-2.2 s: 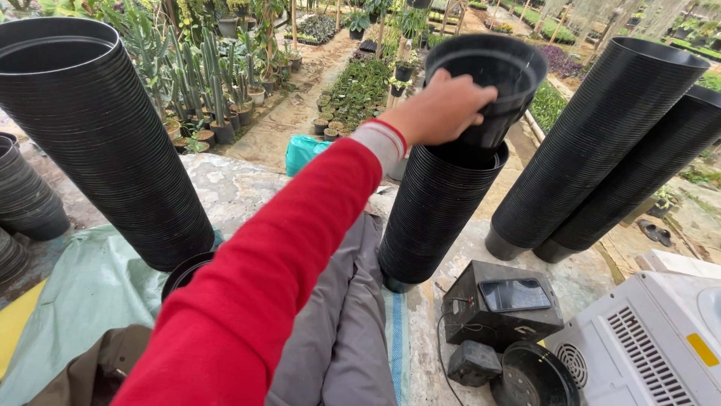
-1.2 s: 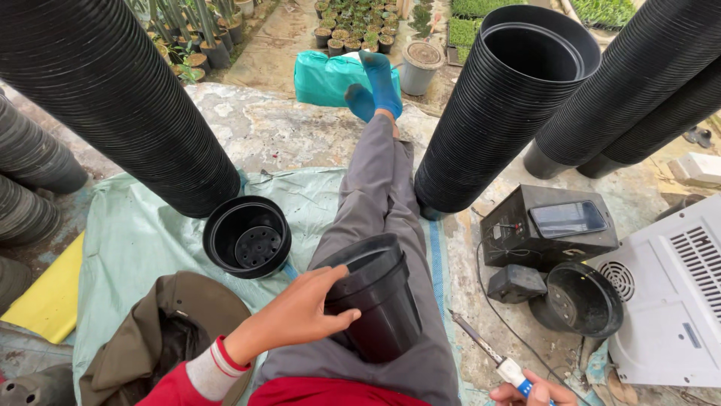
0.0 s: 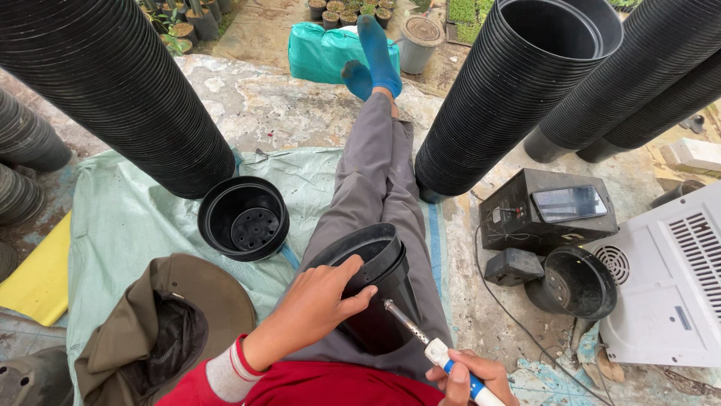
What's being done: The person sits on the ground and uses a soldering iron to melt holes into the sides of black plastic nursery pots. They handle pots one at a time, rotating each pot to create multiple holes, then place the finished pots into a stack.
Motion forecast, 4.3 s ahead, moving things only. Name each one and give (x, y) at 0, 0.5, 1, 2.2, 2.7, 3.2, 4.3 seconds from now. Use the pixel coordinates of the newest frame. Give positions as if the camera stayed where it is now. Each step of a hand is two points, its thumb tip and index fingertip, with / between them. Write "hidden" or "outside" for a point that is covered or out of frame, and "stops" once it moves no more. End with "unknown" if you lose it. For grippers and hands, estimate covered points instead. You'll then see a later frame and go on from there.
nested black plastic pots: (372, 286) (372, 286) (370, 286) (364, 292) (386, 271) (384, 272) (374, 271)
white and blue soldering iron: (437, 352) (431, 349) (429, 347) (406, 343) (505, 357) (458, 277) (425, 290)
left hand: (373, 290)/(350, 279) (371, 290)/(349, 280) (371, 290)/(347, 281) (366, 297)/(352, 283) (365, 287)/(353, 275) (339, 303)/(338, 271) (368, 288)/(365, 255)
right hand: (458, 361)/(459, 354) (452, 356)/(451, 353) (450, 353)/(450, 350) (415, 348)/(423, 346) (532, 366)/(524, 358) (434, 298)/(450, 278) (385, 331)/(418, 297)

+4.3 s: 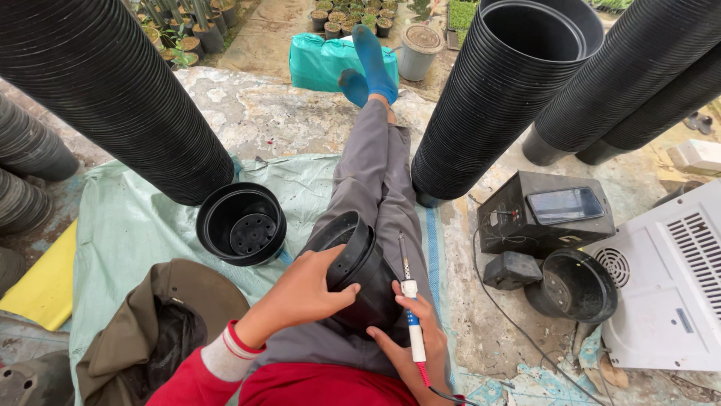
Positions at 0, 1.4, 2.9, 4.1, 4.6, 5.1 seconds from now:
nested black plastic pots: (358, 271) (349, 281) (349, 284) (356, 290) (365, 289) (355, 290)
white and blue soldering iron: (409, 290) (416, 350) (386, 344) (418, 297) (426, 284) (420, 299)
left hand: (351, 287)/(349, 256) (347, 300)/(344, 288) (333, 313)/(334, 299) (354, 297)/(345, 260) (350, 322)/(339, 273) (345, 301)/(339, 271)
right hand: (370, 331)/(401, 296) (440, 364)/(440, 354) (392, 352)/(400, 348) (367, 352)/(405, 313) (376, 340)/(420, 293) (407, 333)/(418, 309)

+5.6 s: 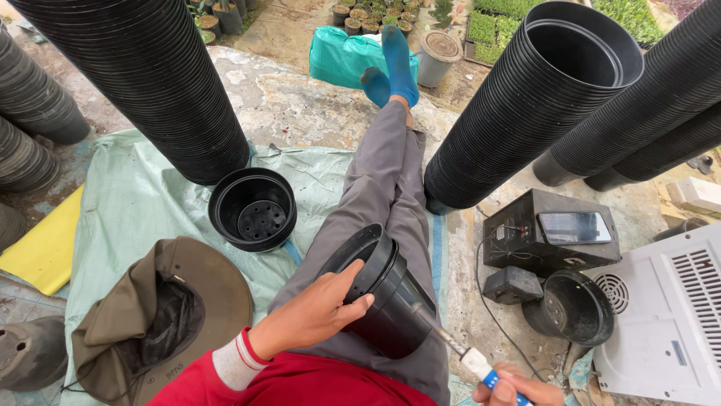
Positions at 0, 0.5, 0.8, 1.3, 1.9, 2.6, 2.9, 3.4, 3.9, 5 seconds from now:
nested black plastic pots: (381, 290) (377, 289) (376, 289) (375, 289) (374, 291) (379, 281) (387, 290) (364, 289) (212, 194) (285, 197)
nested black plastic pots: (582, 46) (582, 46) (582, 46) (582, 46) (582, 46) (582, 46) (582, 46) (582, 46) (582, 46) (628, 27)
white and blue soldering iron: (475, 362) (438, 356) (436, 355) (432, 352) (419, 343) (540, 325) (461, 294) (439, 312) (474, 330) hidden
left hand: (368, 305)/(362, 263) (366, 306)/(360, 262) (367, 306)/(360, 262) (368, 306)/(362, 267) (360, 308)/(359, 268) (355, 319)/(356, 273) (346, 333)/(364, 284) (345, 325)/(344, 307) (258, 237)/(253, 213) (605, 95)/(612, 63)
right hand: (500, 376)/(496, 384) (467, 371)/(476, 360) (463, 371)/(474, 360) (450, 365)/(464, 357) (430, 350)/(443, 350) (523, 337)/(530, 327) (406, 336)/(456, 299) (389, 350)/(430, 324) (437, 350)/(465, 342) unknown

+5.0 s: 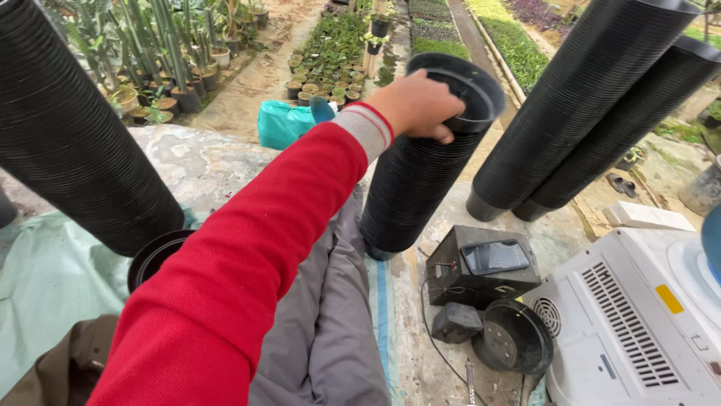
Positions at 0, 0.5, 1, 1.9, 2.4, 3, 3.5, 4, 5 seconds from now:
nested black plastic pots: (456, 92) (454, 94) (475, 64) (446, 72) (415, 29) (326, 289) (290, 311) (280, 304) (279, 312)
white and blue soldering iron: hidden hidden hidden (525, 177) (547, 273) (460, 389) (414, 390) (405, 393) (349, 375)
left hand: (446, 143)/(447, 119) (448, 138)/(453, 122) (460, 85)/(464, 71) (453, 107)/(448, 95) (391, 92)/(386, 53) (315, 307)/(314, 286) (290, 344)/(279, 315) (277, 316)/(279, 281) (284, 320)/(264, 316)

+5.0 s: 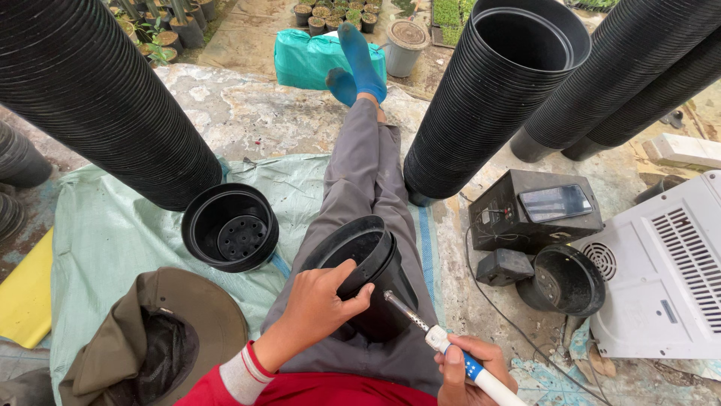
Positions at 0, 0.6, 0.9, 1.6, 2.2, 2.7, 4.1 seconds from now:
white and blue soldering iron: (438, 338) (432, 339) (431, 338) (417, 335) (486, 340) (432, 287) (429, 352)
left hand: (371, 287)/(348, 282) (370, 290)/(344, 292) (369, 291)/(345, 293) (365, 295)/(349, 293) (354, 296)/(328, 297) (341, 292)/(338, 269) (359, 301)/(344, 292)
right hand: (454, 342)/(455, 340) (448, 344)/(449, 340) (445, 343)/(447, 340) (425, 340)/(433, 334) (511, 355)/(511, 339) (394, 324)/(416, 291) (447, 354)/(449, 356)

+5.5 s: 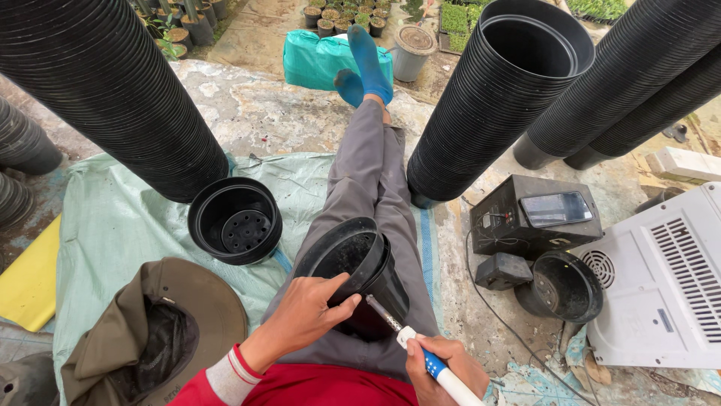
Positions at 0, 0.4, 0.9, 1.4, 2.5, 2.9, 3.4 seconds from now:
nested black plastic pots: (354, 277) (368, 275) (357, 300) (363, 278) stops
white and blue soldering iron: (408, 337) (486, 301) (436, 287) (445, 307) (443, 350) (432, 346) (429, 344)
left hand: (357, 298)/(346, 289) (346, 298)/(340, 289) (338, 280)/(348, 259) (359, 308)/(339, 260) (367, 292)/(352, 268) (364, 293)/(346, 290) (364, 293)/(347, 287)
right hand: (411, 347)/(426, 345) (477, 323)/(479, 309) (378, 349)/(428, 295) (429, 328)/(438, 316) (467, 355)/(461, 352) (451, 351)/(448, 347) (447, 348)/(445, 345)

